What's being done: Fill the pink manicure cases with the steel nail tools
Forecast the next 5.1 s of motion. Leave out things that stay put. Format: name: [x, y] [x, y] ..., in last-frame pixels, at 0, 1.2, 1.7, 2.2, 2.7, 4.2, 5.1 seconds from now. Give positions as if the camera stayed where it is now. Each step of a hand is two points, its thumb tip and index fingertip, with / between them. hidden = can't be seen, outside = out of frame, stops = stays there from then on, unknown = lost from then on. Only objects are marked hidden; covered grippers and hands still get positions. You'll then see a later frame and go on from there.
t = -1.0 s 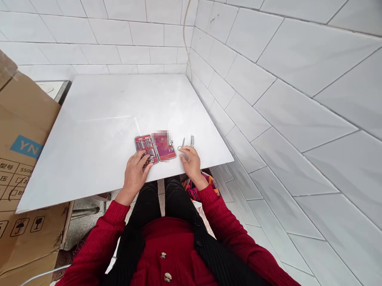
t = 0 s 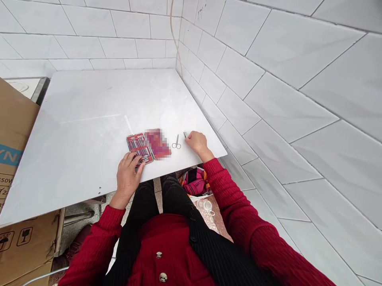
small steel nail clipper: [186, 136] [166, 143] [156, 147] [151, 145] stops
right hand: [188, 139]/[188, 141] [170, 148]/[170, 148] [157, 154]/[159, 151] [153, 146]/[153, 144] [151, 148]/[151, 147] [180, 146]/[179, 145] [179, 149]/[182, 151]

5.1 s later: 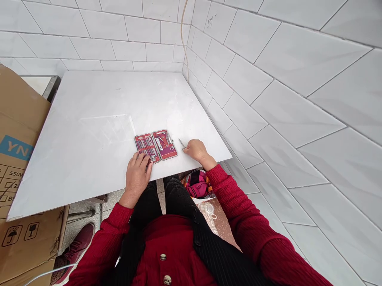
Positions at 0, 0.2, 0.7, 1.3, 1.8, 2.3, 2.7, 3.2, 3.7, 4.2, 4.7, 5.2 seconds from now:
small steel scissors: [182, 145] [177, 147] [169, 153] [166, 151] [165, 149] [171, 144] [171, 144] [171, 144] [171, 144] hidden hidden hidden
left hand: [152, 163]/[152, 158] [152, 163]/[152, 157] [152, 163]/[152, 157] [152, 163]/[151, 158] [152, 164]/[151, 158] [145, 168]/[144, 160] [144, 167]/[143, 164] [150, 165]/[150, 162] [150, 164]/[149, 159] [149, 165]/[149, 160] stops
right hand: [186, 150]/[188, 152] [182, 152]/[184, 155] [175, 159]/[175, 158] [167, 157]/[171, 154] [167, 154]/[169, 155] [174, 159]/[171, 156] [174, 159]/[169, 156] [177, 156]/[174, 153] [173, 157]/[170, 152] [157, 158]/[153, 153] [156, 159]/[154, 157] [160, 157]/[160, 156]

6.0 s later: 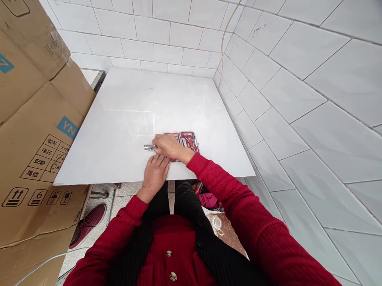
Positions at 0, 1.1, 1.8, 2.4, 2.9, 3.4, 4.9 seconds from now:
large steel nail clipper: [150, 147] [140, 150] stops
slim steel nail tool: hidden [168, 140] [168, 139] [166, 140] [169, 139] [170, 137] [149, 143]
right hand: [155, 148]/[156, 148] [168, 139]/[170, 137] [169, 139]/[171, 135] [167, 140]/[166, 138] [167, 139]/[167, 140] [167, 135]/[168, 136] [145, 141]/[145, 144]

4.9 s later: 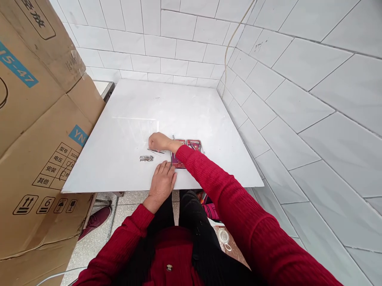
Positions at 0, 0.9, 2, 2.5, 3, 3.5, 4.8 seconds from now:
slim steel nail tool: hidden [166, 135] [159, 148] [159, 148] [159, 148] [159, 148] hidden
slim steel nail tool: hidden hidden [174, 144] [176, 143] [174, 146] hidden [150, 148]
right hand: [152, 148]/[152, 151] [168, 140]/[168, 143] [174, 147]/[172, 145] [176, 142]/[176, 142] [173, 146]/[173, 142] unknown

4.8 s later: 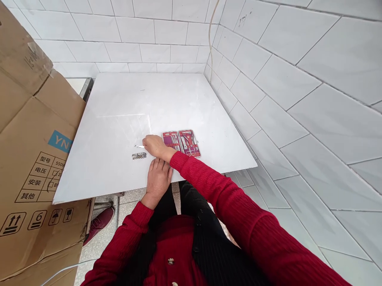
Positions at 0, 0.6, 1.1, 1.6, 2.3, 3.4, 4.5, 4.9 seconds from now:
slim steel nail tool: hidden [174, 143] [173, 143] [173, 142] [171, 136] [147, 145] stops
right hand: [148, 144]/[146, 147] [173, 137]/[176, 138] [174, 140]/[173, 140] [173, 139]/[172, 137] [168, 132]/[168, 135] [173, 139]/[172, 138] [174, 137]/[174, 138] [171, 138]/[171, 137]

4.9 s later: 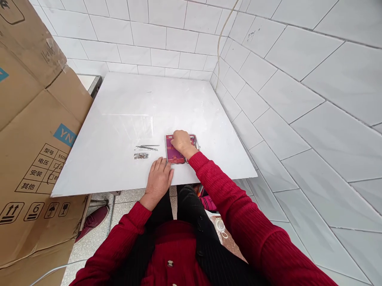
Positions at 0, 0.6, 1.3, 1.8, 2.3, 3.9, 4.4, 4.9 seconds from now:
slim steel nail tool: [175, 146] [177, 144] [175, 144] [169, 138] [161, 137] [150, 145] [150, 145] hidden
slim steel nail tool: hidden hidden hidden hidden hidden hidden [168, 135] [144, 140]
right hand: [174, 140]/[174, 139] [176, 136]/[177, 137] [172, 139]/[172, 143] [167, 131]/[166, 133] [162, 136]/[162, 139] unknown

